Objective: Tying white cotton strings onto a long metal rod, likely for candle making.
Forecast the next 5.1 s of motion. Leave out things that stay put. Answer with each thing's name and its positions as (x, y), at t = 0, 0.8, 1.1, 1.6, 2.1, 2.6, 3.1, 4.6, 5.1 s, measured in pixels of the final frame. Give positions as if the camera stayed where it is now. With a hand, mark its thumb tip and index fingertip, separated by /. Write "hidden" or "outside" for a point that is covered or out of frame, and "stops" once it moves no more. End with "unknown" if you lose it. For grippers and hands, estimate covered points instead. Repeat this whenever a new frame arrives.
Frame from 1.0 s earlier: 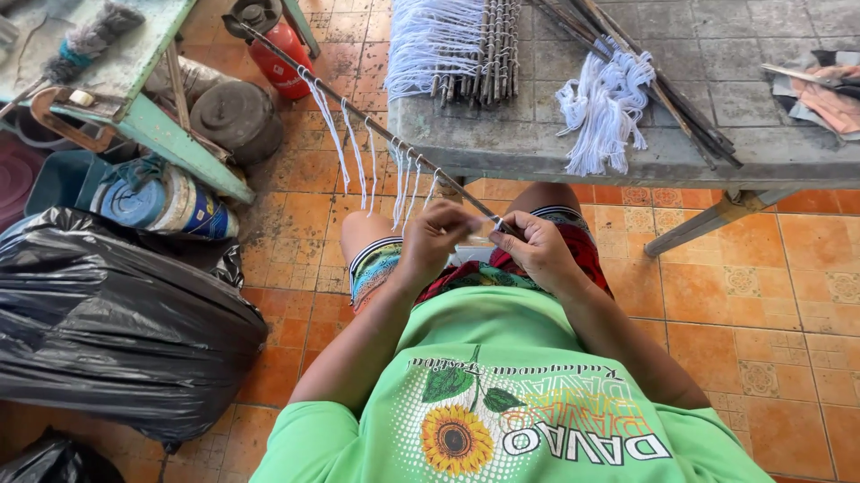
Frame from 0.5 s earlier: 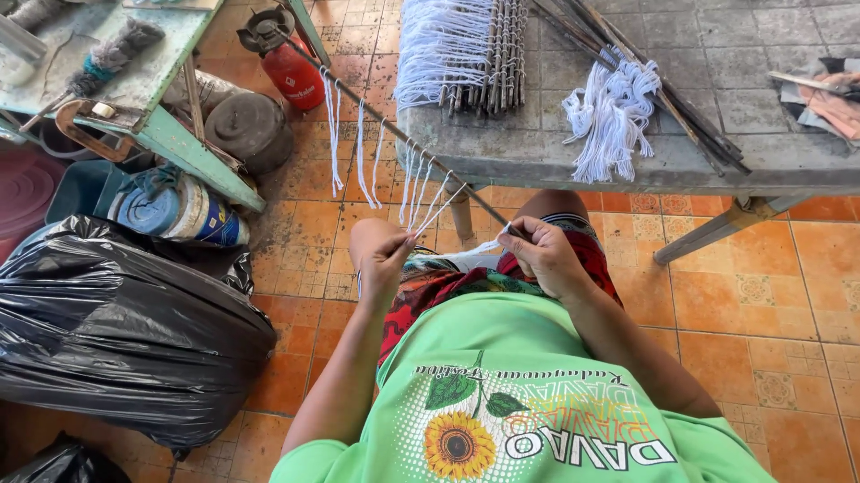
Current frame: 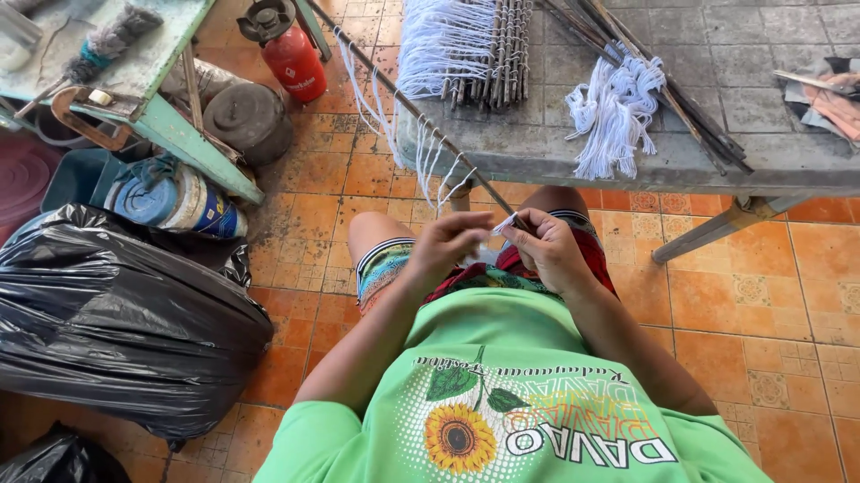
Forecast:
dark rod with spaced white strings: (407, 106) (411, 107) (404, 110) (410, 113) (387, 125) (403, 121) (373, 112) outside outside
left hand: (488, 233)/(490, 217) (406, 255)/(406, 249) (430, 248)/(435, 246) (494, 242)/(494, 233) (466, 210)/(472, 212) (486, 260)/(490, 263) (480, 229)/(492, 216) (470, 63)/(477, 73) (480, 60)/(483, 71)
right hand: (503, 226)/(504, 230) (514, 220)/(510, 228) (505, 228)/(501, 228) (509, 228)/(503, 227) (497, 236)/(499, 237) (529, 210)/(508, 196) (509, 197)/(492, 170) (473, 211)/(466, 218) (475, 209)/(468, 217)

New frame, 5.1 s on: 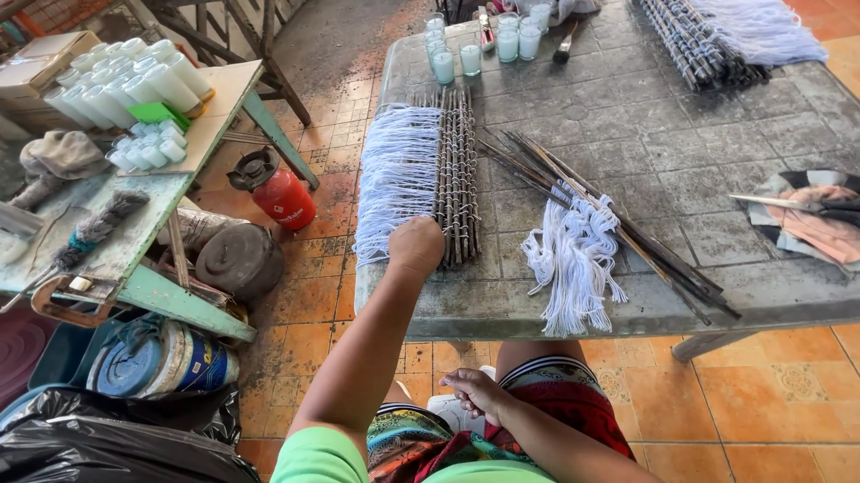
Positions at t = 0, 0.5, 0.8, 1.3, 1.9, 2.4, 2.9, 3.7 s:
light brown rod with bunched white strings: (613, 225) (613, 225) (613, 225) (607, 238) (615, 214) (380, 375) (341, 367) (319, 295)
left hand: (422, 236)/(430, 241) (439, 347)/(446, 326) (430, 421)/(437, 407) (427, 433)/(435, 418) (433, 438)/(440, 427) (356, 411)/(404, 358) (413, 473)/(436, 457) (449, 455)/(449, 459)
right hand: (447, 378)/(442, 384) (564, 285)/(567, 280) (649, 268)/(647, 248) (617, 290)/(644, 284) (641, 265)/(650, 266) (537, 437)/(531, 423) (500, 470)/(498, 446) (453, 434)/(442, 420)

